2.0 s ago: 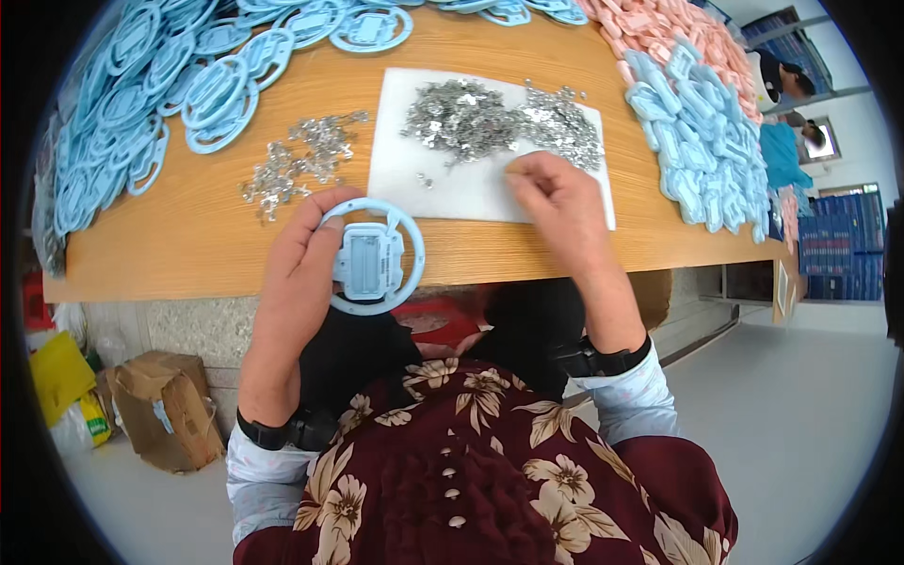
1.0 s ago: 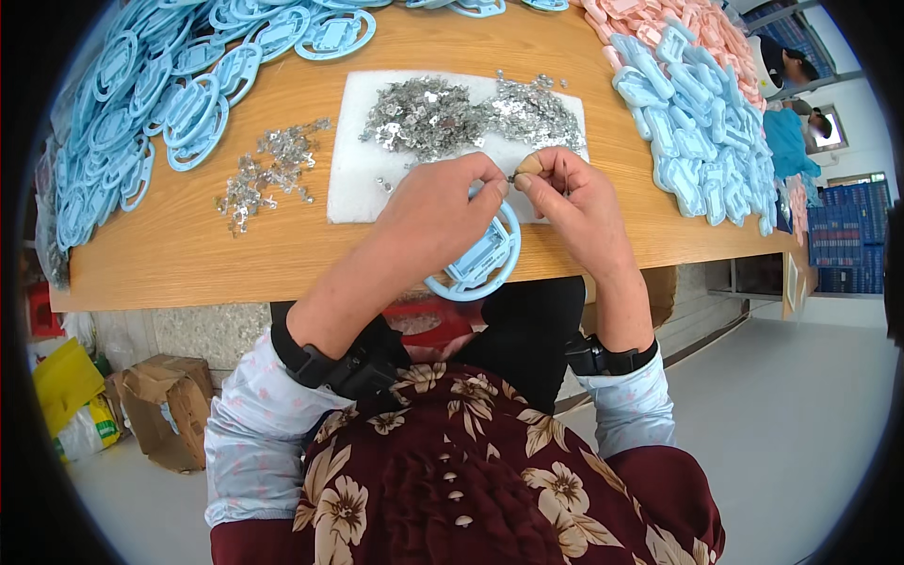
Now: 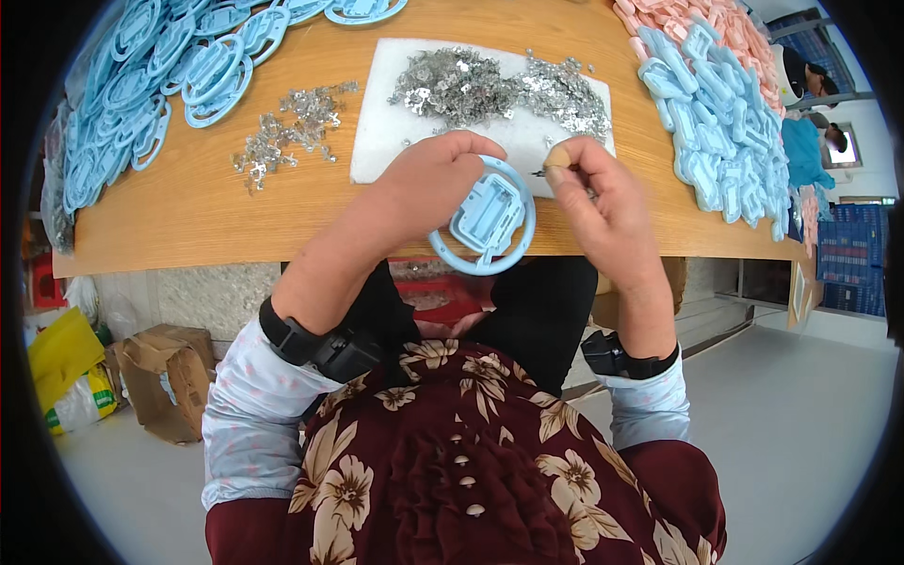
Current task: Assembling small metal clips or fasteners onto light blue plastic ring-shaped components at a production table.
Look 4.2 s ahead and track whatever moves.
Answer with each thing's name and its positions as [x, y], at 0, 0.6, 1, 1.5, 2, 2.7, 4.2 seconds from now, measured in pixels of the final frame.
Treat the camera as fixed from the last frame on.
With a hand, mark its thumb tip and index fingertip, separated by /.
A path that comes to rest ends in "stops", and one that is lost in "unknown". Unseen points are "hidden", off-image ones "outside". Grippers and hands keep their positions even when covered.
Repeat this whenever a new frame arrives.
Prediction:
light blue plastic steering-wheel ring: [482, 215] [492, 219] [494, 219] [493, 216] [492, 219] [495, 219] [510, 253]
thin metal pick tool: [544, 172] [518, 193] [530, 216] [525, 186] [507, 180] [504, 179] [553, 180]
left hand: [479, 167]/[497, 166] [476, 165]/[486, 158] [476, 165]/[488, 161] [474, 165]/[487, 163] [474, 164]/[485, 162] [475, 163]/[487, 160] [488, 218]/[513, 184]
right hand: [554, 179]/[554, 170] [522, 190]/[532, 182] [526, 207]/[514, 173] [549, 211]/[544, 194] [553, 220]/[530, 188] [559, 222]/[527, 190] [564, 203]/[537, 213]

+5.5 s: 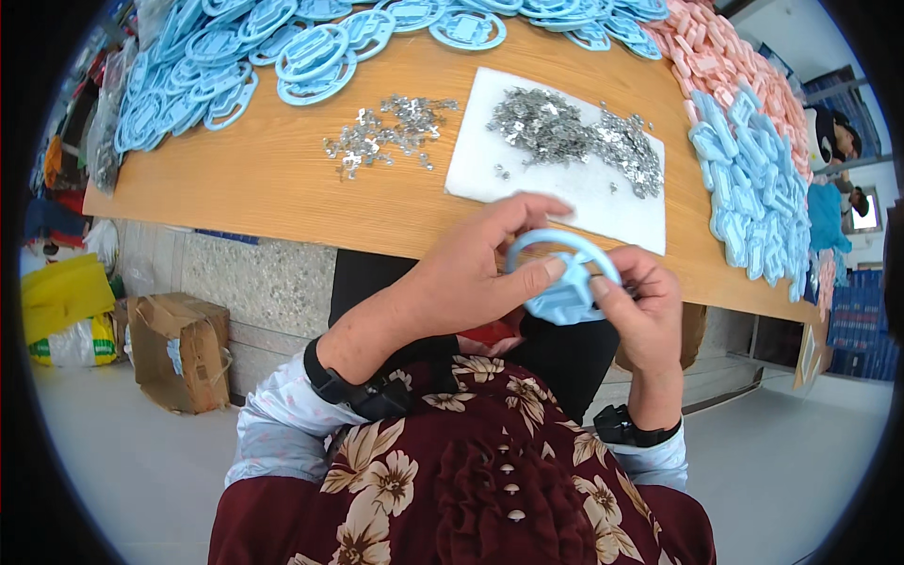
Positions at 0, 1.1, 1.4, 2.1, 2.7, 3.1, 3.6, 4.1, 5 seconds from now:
light blue plastic steering-wheel ring: [562, 277] [488, 246] [497, 222] [496, 224] [504, 228] [518, 238] [505, 213] [506, 214] [521, 216]
thin metal pick tool: hidden [559, 191] [577, 213] [522, 198] [581, 205] [606, 207] [561, 194] [538, 191] [590, 181]
small metal clip: hidden [515, 201] [538, 195] hidden hidden hidden hidden hidden hidden
left hand: [549, 262]/[559, 216] [503, 195]/[503, 198] [497, 175]/[509, 177] [494, 179]/[502, 175] [518, 189]/[513, 173] [518, 205]/[523, 184] [506, 186]/[497, 168] [509, 183]/[500, 171] [508, 179]/[522, 163]
right hand: [593, 281]/[589, 269] [527, 211]/[528, 209] [551, 211]/[554, 207] [533, 210]/[540, 203] [553, 210]/[542, 206] [566, 214]/[550, 213] [565, 217]/[559, 194] [568, 231]/[549, 192] [586, 207]/[566, 204]

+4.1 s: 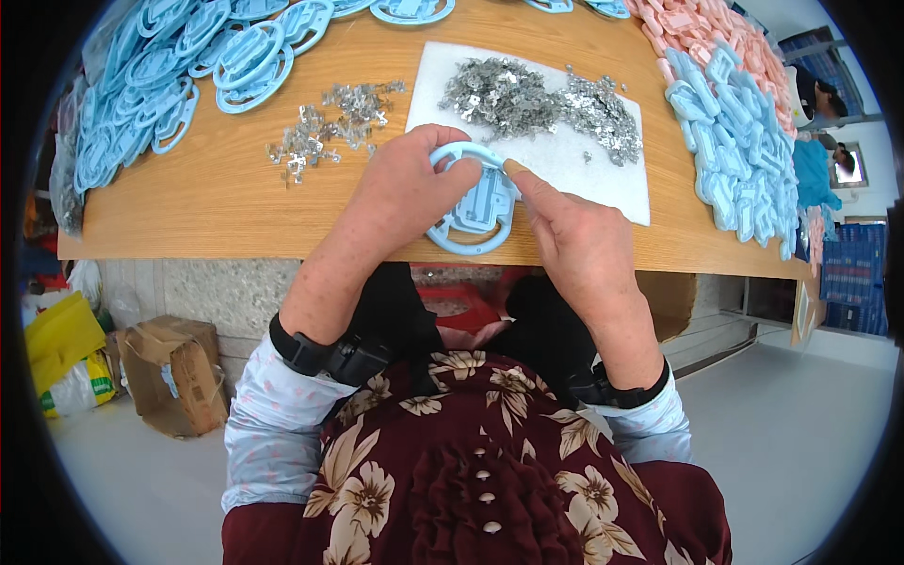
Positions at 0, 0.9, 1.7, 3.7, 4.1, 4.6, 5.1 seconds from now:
thin metal pick tool: [503, 169] [560, 154] [498, 168] hidden hidden hidden hidden
open brown cardboard box: [667, 305] [667, 305] [667, 305] [635, 313] [631, 327] [655, 321] [655, 321]
left hand: [470, 164]/[460, 151] [467, 161]/[481, 141] [480, 178]/[515, 164] [470, 340]/[456, 328] [455, 339]/[455, 322] [471, 323]/[467, 311] [477, 286]/[469, 280]
right hand: [541, 210]/[516, 170] [558, 183]/[535, 181] [519, 222]/[510, 178] [589, 360]/[593, 364] [573, 384]/[581, 380] [752, 309]/[738, 301] [741, 231]/[721, 226]

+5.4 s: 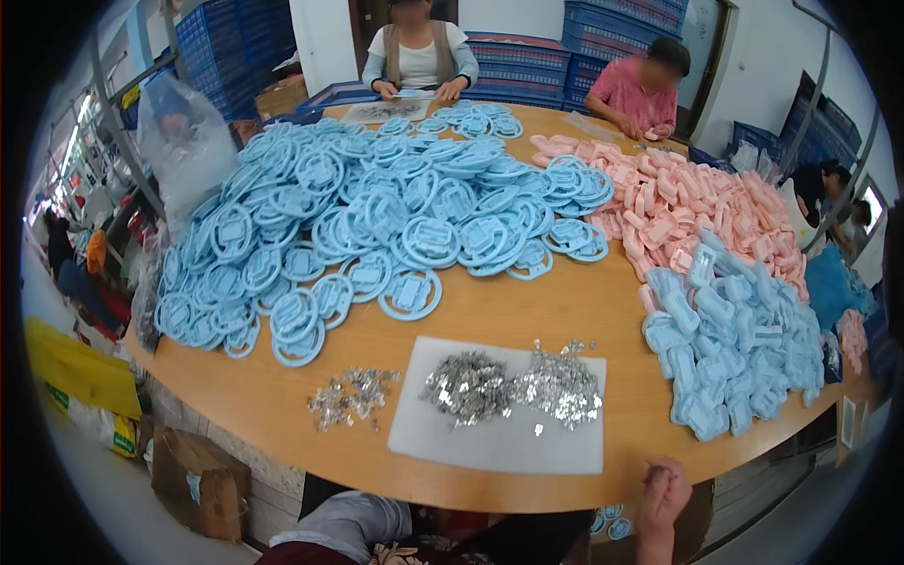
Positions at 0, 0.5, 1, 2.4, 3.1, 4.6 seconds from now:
light blue plastic steering-wheel ring: [410, 292] [410, 292] [410, 292] [500, 520] [429, 503] [420, 483]
thin metal pick tool: hidden [634, 431] [633, 430] [570, 499] hidden hidden
left hand: [478, 505]/[476, 499] [441, 543]/[453, 527] [349, 369]/[348, 368] [502, 502]/[516, 487] [439, 470]/[459, 463] [413, 452]/[428, 454]
right hand: [661, 468]/[651, 464] [623, 430]/[607, 434] [621, 430]/[605, 434] [539, 507]/[530, 507] [568, 397]/[563, 395] [563, 452]/[565, 443]

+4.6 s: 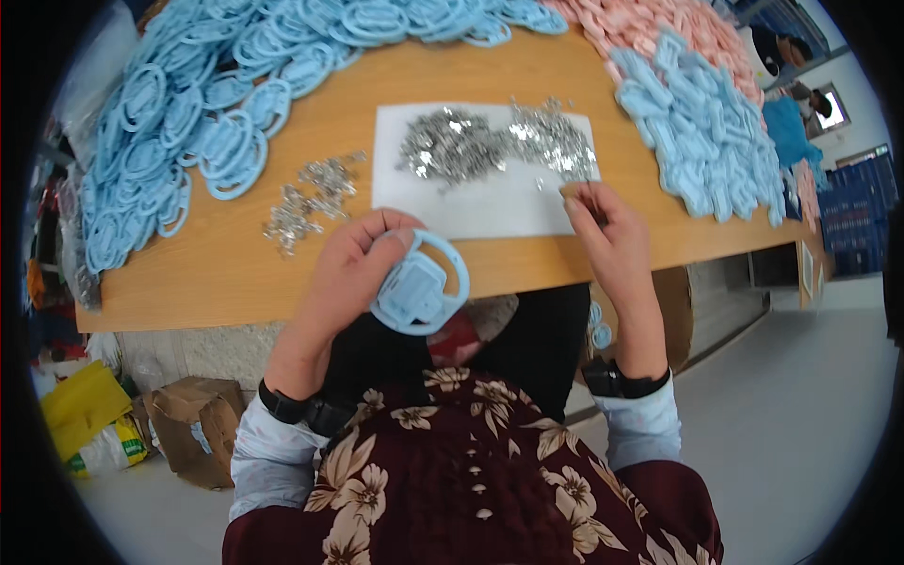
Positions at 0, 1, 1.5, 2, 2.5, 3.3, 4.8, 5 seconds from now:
light blue plastic steering-wheel ring: [420, 282] [429, 291] [421, 279] [370, 326] [321, 333] [332, 317] [362, 271] [365, 273]
thin metal pick tool: hidden [518, 190] [508, 175] [566, 180] [365, 198] [381, 202] [404, 246] [403, 236]
small metal clip: [564, 194] [461, 211] [459, 211] hidden hidden hidden hidden hidden
small metal clip: hidden hidden hidden hidden [359, 211] [348, 230] hidden hidden
left hand: [407, 234]/[423, 236] [446, 213]/[460, 225] [445, 223]/[450, 219] [399, 277]/[422, 270] [355, 281]/[378, 275] [335, 239]/[362, 242] [361, 224]/[372, 215] [379, 232]/[374, 215]
right hand: [572, 206]/[570, 199] [472, 213]/[470, 205] [468, 212]/[476, 212] [539, 192]/[546, 192] [372, 217]/[381, 202] [353, 237]/[369, 218] [409, 251]/[412, 239] [408, 245]/[417, 234]

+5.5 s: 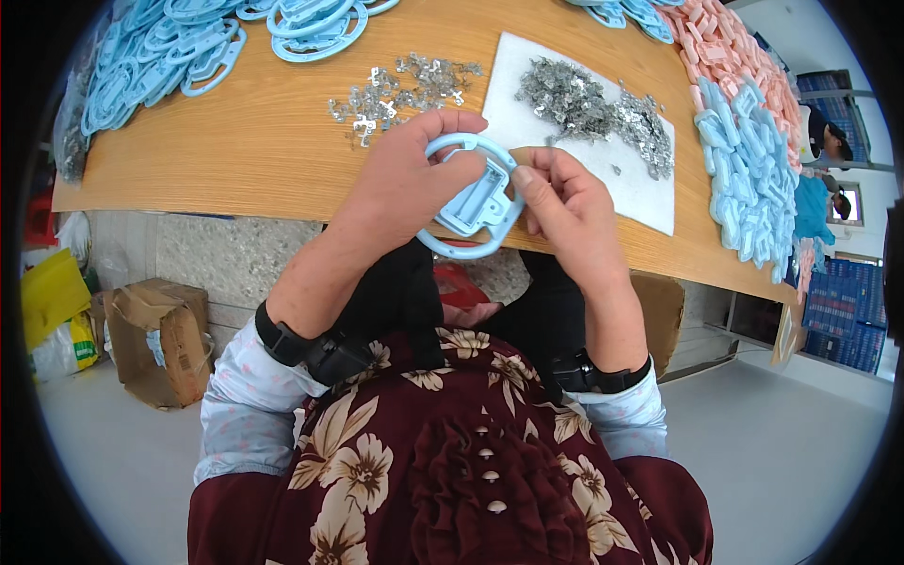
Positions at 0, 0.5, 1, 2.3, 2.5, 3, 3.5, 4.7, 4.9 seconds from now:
light blue plastic steering-wheel ring: [469, 196] [509, 206] [463, 164] [515, 190] [521, 194] [522, 201] [508, 184] [515, 189] [517, 190]
thin metal pick tool: [543, 156] [580, 145] hidden [635, 166] [607, 174] [592, 151] [572, 149] [537, 164] [538, 166]
small metal clip: hidden hidden hidden hidden [569, 176] [542, 156] [538, 161] hidden hidden
left hand: [472, 158]/[476, 134] [491, 167]/[497, 147] [481, 144]/[507, 152] [514, 149]/[522, 143] [525, 160]/[529, 164] [530, 156]/[526, 160] [508, 158]/[506, 131] [511, 163]/[500, 138] [510, 167]/[501, 140]
right hand: [516, 176]/[518, 168] [549, 156]/[533, 147] [500, 201]/[493, 163] [614, 178]/[616, 178] [581, 180]/[584, 180] [553, 162]/[556, 166] [547, 165]/[554, 165] [564, 195]/[553, 168] [570, 196]/[558, 176]

